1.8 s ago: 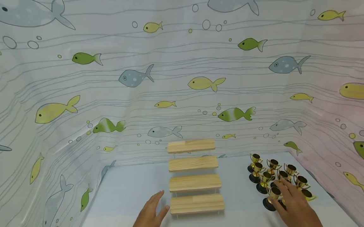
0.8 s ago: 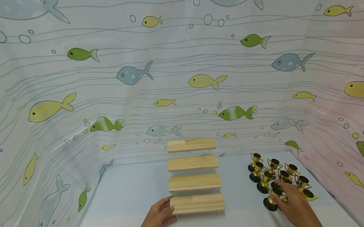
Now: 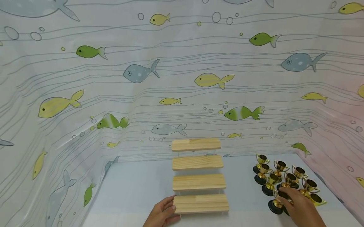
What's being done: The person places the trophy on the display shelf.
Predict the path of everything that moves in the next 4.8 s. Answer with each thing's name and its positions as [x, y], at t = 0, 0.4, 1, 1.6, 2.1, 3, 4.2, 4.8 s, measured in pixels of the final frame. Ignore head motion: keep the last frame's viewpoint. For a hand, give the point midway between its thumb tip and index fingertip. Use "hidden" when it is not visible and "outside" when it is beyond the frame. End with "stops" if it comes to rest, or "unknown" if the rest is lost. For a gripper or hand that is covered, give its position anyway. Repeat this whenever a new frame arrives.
small gold trophy with black base: [279, 202] [278, 203] [270, 202] [256, 189] [248, 182] [231, 161] [190, 135] [183, 136]
right hand: [278, 198] [277, 199] [271, 197] [256, 184] [246, 175] [230, 153] [184, 126] [177, 128]

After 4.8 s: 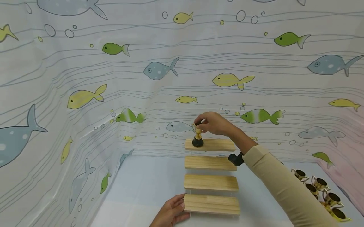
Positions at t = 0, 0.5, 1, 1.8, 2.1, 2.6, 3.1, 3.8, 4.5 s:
right hand: [192, 127] [188, 128] [187, 129] [206, 123] [227, 129] [253, 147] [291, 172] [320, 201] [318, 209]

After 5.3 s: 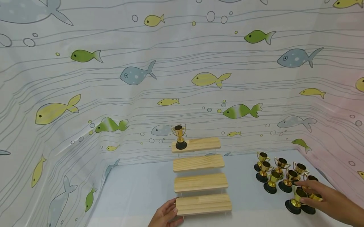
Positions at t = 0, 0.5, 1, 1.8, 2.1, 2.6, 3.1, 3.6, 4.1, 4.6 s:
small gold trophy with black base: [297, 201] [297, 201] [297, 201] [295, 201] [294, 201] [286, 192] [272, 181] [255, 167] [239, 152] [220, 142]
right hand: [295, 193] [292, 193] [290, 194] [290, 195] [289, 195] [285, 186] [270, 175] [252, 161] [236, 145] [218, 133]

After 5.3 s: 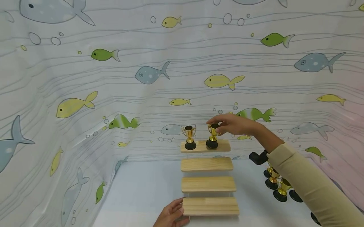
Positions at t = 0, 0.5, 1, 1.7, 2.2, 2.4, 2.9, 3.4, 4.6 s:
small gold trophy with black base: [213, 136] [207, 135] [205, 137] stops
right hand: [208, 128] [202, 127] [199, 128] [197, 130] [198, 130] [199, 128] [223, 126] [252, 138] [333, 193]

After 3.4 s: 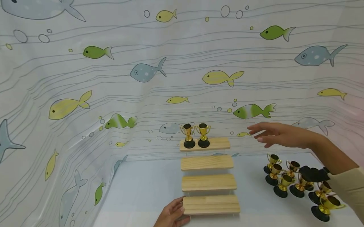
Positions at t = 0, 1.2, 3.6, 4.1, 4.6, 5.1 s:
small gold trophy with black base: [325, 208] [325, 208] [326, 202] [325, 194] [307, 172] [273, 154]
right hand: [252, 135] [334, 189] [327, 193] [326, 185] [308, 164] [273, 146]

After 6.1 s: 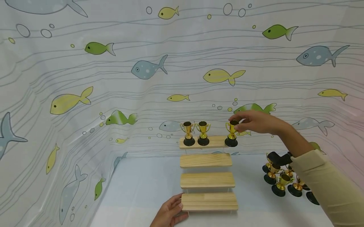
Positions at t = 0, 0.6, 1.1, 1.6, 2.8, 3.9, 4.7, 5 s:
small gold trophy with black base: [232, 134] [222, 133] [219, 132] stops
right hand: [229, 125] [219, 125] [216, 124] [214, 125] [247, 130] [312, 166] [319, 180] [316, 182]

